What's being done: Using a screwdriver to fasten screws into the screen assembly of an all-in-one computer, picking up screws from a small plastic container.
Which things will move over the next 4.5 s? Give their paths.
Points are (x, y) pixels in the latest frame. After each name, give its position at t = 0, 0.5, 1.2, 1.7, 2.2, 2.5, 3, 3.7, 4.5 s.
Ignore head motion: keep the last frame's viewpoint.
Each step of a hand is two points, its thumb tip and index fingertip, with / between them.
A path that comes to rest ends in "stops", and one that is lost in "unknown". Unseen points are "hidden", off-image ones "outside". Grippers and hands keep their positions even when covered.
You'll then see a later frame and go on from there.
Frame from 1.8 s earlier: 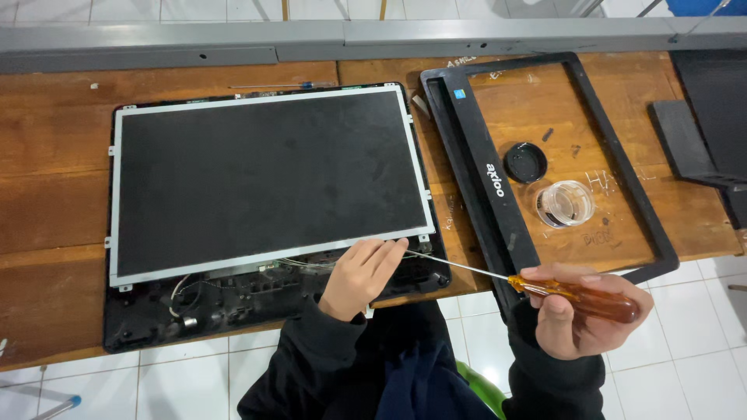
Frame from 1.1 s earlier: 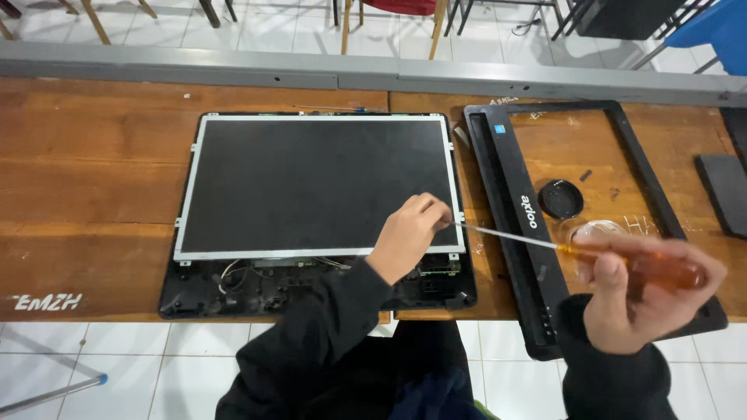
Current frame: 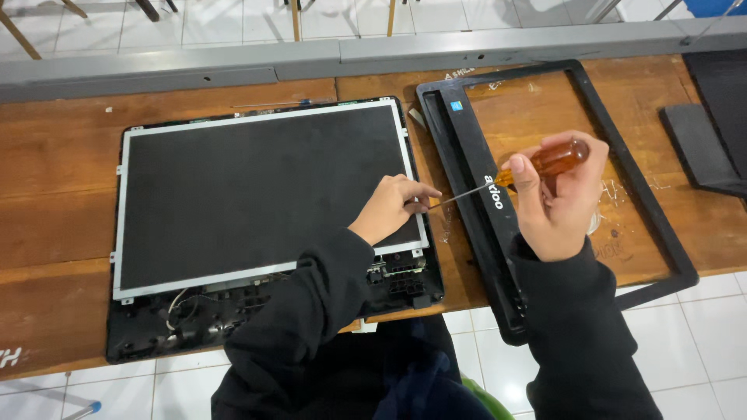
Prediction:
orange-handled screwdriver: (539, 165) (561, 198) (539, 204) (538, 210) (547, 201) (541, 202) (534, 212) (528, 215) (531, 168)
left hand: (429, 208)/(436, 198) (421, 202)/(433, 195) (412, 205)/(432, 195) (412, 204)/(431, 199) (425, 211)/(434, 193) (422, 210)/(434, 195) (424, 211)/(435, 195) (425, 212)/(433, 198) (419, 205)/(433, 194)
right hand: (516, 153)/(545, 143) (582, 183)/(609, 183) (556, 195)/(581, 192) (554, 201)/(582, 199) (569, 192)/(593, 190) (561, 191)/(585, 191) (547, 204)/(581, 202) (535, 214)/(570, 210) (518, 158)/(548, 151)

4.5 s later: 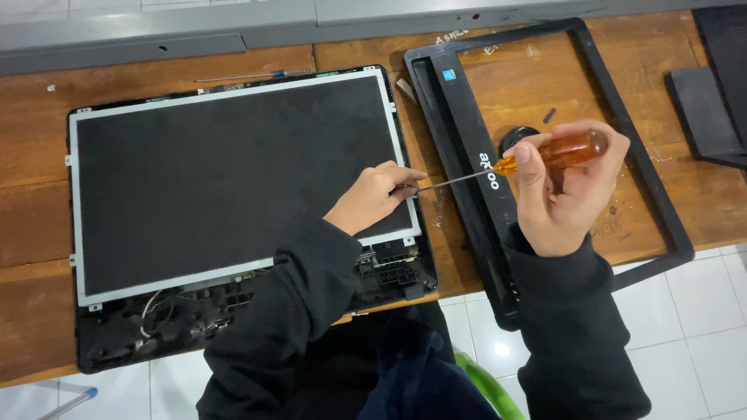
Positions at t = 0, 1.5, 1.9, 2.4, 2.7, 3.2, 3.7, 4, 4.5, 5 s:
orange-handled screwdriver: (539, 156) (527, 175) (514, 153) (489, 148) (498, 158) (464, 145) (470, 136) (478, 139) (464, 145) (459, 137)
left hand: (410, 189)/(425, 176) (410, 190)/(426, 178) (431, 167)/(446, 133) (465, 158)/(480, 135) (491, 198)/(484, 142) (428, 158)/(469, 142) (433, 154)/(471, 149) (458, 155)/(486, 117) (450, 155)/(480, 129) (474, 155)/(480, 128)
right hand: (525, 145)/(560, 136) (507, 164)/(546, 156) (475, 129)/(532, 145) (473, 162)/(509, 110) (450, 184)/(501, 140) (476, 169)/(478, 124) (503, 154)/(498, 89) (459, 143)/(492, 120) (470, 166)/(494, 102) (448, 139)/(488, 111)

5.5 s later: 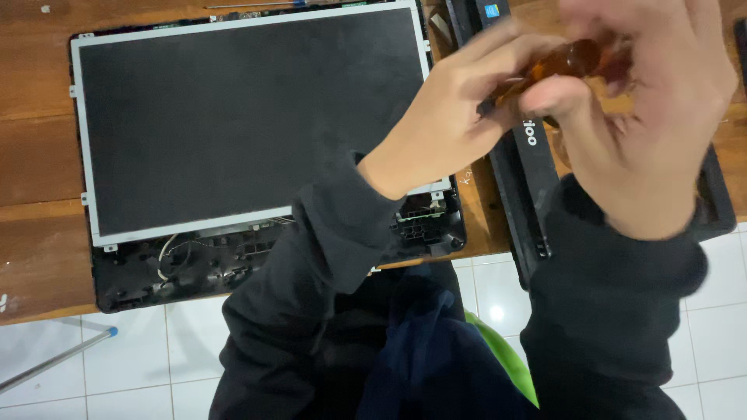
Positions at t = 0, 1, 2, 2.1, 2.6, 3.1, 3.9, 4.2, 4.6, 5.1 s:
orange-handled screwdriver: (546, 70) (546, 72) (550, 77) (558, 77) (545, 87) (551, 79) (541, 100) (526, 115) (541, 97) (528, 87)
left hand: (546, 88)/(567, 48) (540, 88)/(568, 46) (523, 94)/(580, 43) (530, 100)/(578, 50) (545, 127)/(556, 75) (525, 100)/(557, 76) (532, 140)/(539, 92) (507, 132)/(553, 93) (513, 108)/(540, 92) (523, 110)/(528, 79)
right hand: (531, 119)/(574, 18) (548, 64)/(559, 33) (501, 213)/(528, 112) (504, 205)/(527, 132) (516, 82)/(584, 97) (532, 47)/(581, 86) (478, 123)/(566, 100) (524, 114)/(515, 98) (548, 123)/(559, 52) (674, 145)/outside

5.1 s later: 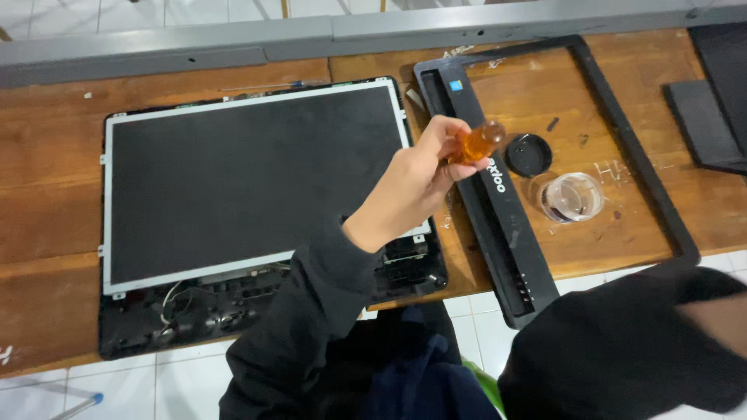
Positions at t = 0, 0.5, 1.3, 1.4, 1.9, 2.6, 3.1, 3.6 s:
orange-handled screwdriver: (475, 145) (482, 141) (500, 155) (498, 151) (485, 149) (489, 145) (480, 153) (488, 155)
left hand: (475, 162)/(473, 139) (450, 157)/(484, 142) (477, 175)/(495, 146) (497, 193)/(497, 151) (470, 171)/(481, 154) (479, 169)/(497, 144) (445, 170)/(471, 145) (464, 169)/(481, 140)
right hand: (562, 182)/(613, 89) (503, 158)/(497, 100) (455, 161)/(495, 140) (451, 135)/(517, 150) (429, 163)/(498, 146) (469, 170)/(476, 94) (471, 162)/(475, 130) (477, 160)/(483, 133)

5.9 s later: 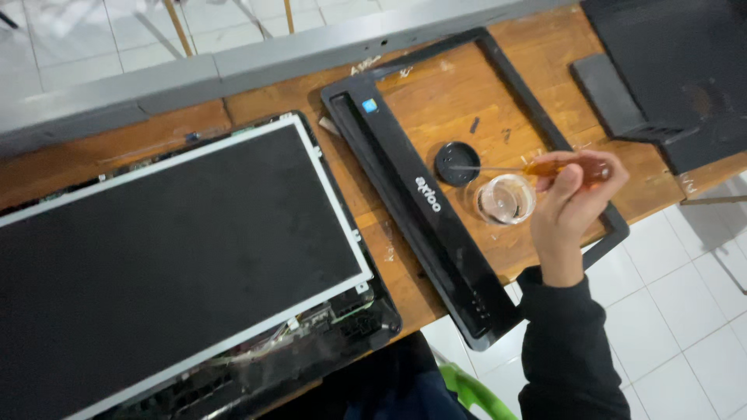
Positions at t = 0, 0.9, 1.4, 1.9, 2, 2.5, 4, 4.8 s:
orange-handled screwdriver: (544, 169) (595, 211) (505, 339) (469, 353) (474, 358) (462, 368) (446, 357) (452, 341)
right hand: (574, 170)/(582, 162) (666, 224)/(651, 207) (607, 372)/(575, 324) (548, 382)/(520, 327) (555, 392)/(528, 334) (543, 407)/(521, 346) (505, 374)/(496, 336) (518, 357)/(506, 324)

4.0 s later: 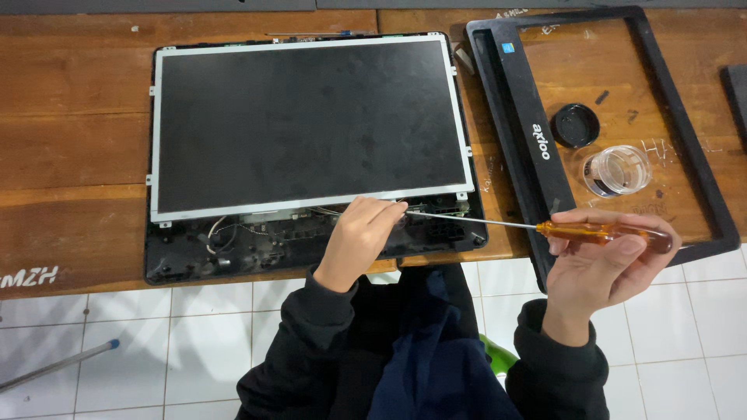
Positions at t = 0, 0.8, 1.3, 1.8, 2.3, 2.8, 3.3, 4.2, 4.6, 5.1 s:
orange-handled screwdriver: (570, 231) (577, 222) (650, 68) (591, 3) (572, 5) (573, 4) (565, 2) (554, 3) outside (567, 21)
left hand: (399, 212)/(403, 206) (385, 212)/(386, 197) (369, 272)/(355, 257) (360, 270)/(351, 261) (362, 270)/(353, 263) (362, 269)/(353, 263) (361, 269)/(353, 263) (362, 270)/(353, 264) (361, 270)/(353, 263) (353, 259)/(348, 247)
right hand: (640, 238)/(626, 223) (655, 231)/(639, 217) (743, 43)/(715, 55) outside outside outside outside outside outside outside

